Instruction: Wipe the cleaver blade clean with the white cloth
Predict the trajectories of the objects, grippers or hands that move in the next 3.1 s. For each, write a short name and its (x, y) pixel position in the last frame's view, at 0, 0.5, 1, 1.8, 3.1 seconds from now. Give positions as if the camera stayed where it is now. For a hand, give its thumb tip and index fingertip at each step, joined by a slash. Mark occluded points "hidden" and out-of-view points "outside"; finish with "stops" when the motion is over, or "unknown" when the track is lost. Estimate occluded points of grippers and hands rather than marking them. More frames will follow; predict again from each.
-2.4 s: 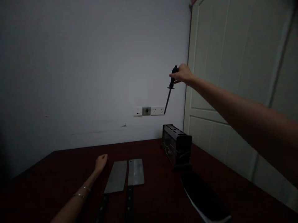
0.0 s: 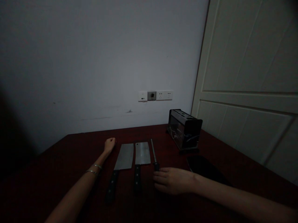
left hand: (115, 139)/(116, 143) (115, 139)/(116, 143) (114, 139)/(116, 143) (111, 140)/(113, 144) (134, 121)/(135, 122)

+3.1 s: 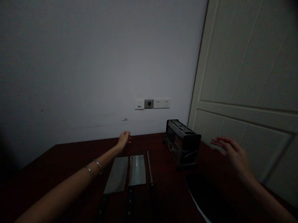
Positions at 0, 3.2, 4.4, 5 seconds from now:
black knife block: (182, 144) (106, 137) (70, 166) (68, 168)
left hand: (130, 133)/(131, 134) (112, 120)/(113, 126) unknown
right hand: (219, 142)/(216, 140) (118, 125)/(117, 126) (86, 149)/(85, 147) (88, 152)/(89, 147)

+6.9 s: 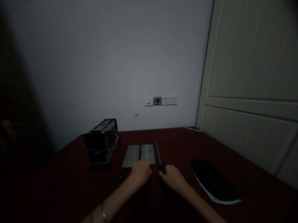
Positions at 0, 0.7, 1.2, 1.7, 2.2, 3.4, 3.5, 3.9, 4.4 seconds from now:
black-handled honing steel: (160, 162) (165, 162) stops
black and white cloth: (215, 182) (215, 182) (215, 182) (215, 182) (215, 182) (215, 182) (215, 182) (213, 183) (181, 157)
left hand: (149, 169)/(147, 168) (146, 173)/(142, 172) (152, 172)/(148, 171) (136, 167)/(129, 168) (128, 174)/(123, 176) (134, 167)/(126, 168) (136, 165)/(128, 167) (147, 170)/(141, 173) (150, 184)/(149, 161)
right hand: (161, 171)/(164, 174) (167, 170)/(169, 175) (169, 171)/(171, 175) (167, 170)/(172, 176) (152, 170)/(158, 174) (172, 159)/(175, 162) (184, 158)/(184, 157) (196, 164)/(191, 157) (181, 148)/(181, 149)

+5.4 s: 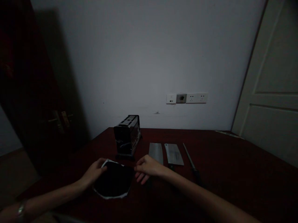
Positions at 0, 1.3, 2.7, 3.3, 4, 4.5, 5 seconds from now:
black and white cloth: (114, 180) (110, 171) (111, 175) stops
left hand: (108, 167)/(111, 163) (132, 164)/(136, 166) (145, 144)/(148, 143) (145, 143)/(148, 143) (146, 144)/(148, 144) (146, 144)/(148, 144) (149, 138)/(151, 141)
right hand: (136, 169)/(135, 169) (189, 142)/(187, 143) (205, 152)/(204, 155) (207, 151)/(205, 154) (206, 151)/(205, 155) (206, 150)/(205, 154) (156, 158)/(160, 165)

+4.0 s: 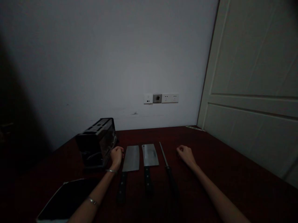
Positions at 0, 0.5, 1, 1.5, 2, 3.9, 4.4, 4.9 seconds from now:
long rectangular cleaver: (130, 165) (130, 165) (130, 165) (129, 162) (130, 160) (148, 138) (152, 139) (152, 140)
black and white cloth: (68, 200) (68, 200) (68, 200) (68, 200) (68, 200) (64, 201) (105, 182) (138, 117)
left hand: (121, 150)/(123, 150) (121, 151)/(123, 151) (120, 145)/(123, 148) (77, 177)/(79, 185) (70, 189)/(70, 198) (79, 213)/(89, 190) (106, 159)/(114, 163) (138, 120)/(141, 117)
right hand: (178, 149)/(177, 152) (177, 147)/(177, 151) (129, 166)/(134, 173) (118, 172)/(126, 173) (122, 172)/(124, 172) (151, 140)/(151, 148) (157, 140)/(155, 148) unknown

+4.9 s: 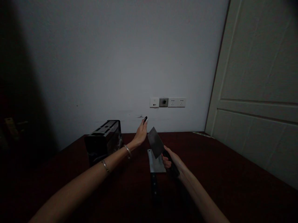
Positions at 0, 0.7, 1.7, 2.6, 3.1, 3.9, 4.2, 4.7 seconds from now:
long rectangular cleaver: (159, 145) (160, 147) (162, 146) (163, 147) (159, 138) (161, 133) stops
black and white cloth: (146, 120) (154, 131) (154, 130) (156, 135) (159, 139) (162, 141) stops
left hand: (147, 123)/(149, 120) (155, 132)/(153, 125) (164, 133)/(159, 125) (167, 137)/(160, 130) (171, 144)/(165, 134) (182, 153)/(173, 140) (182, 151)/(173, 140) (179, 146)/(171, 135)

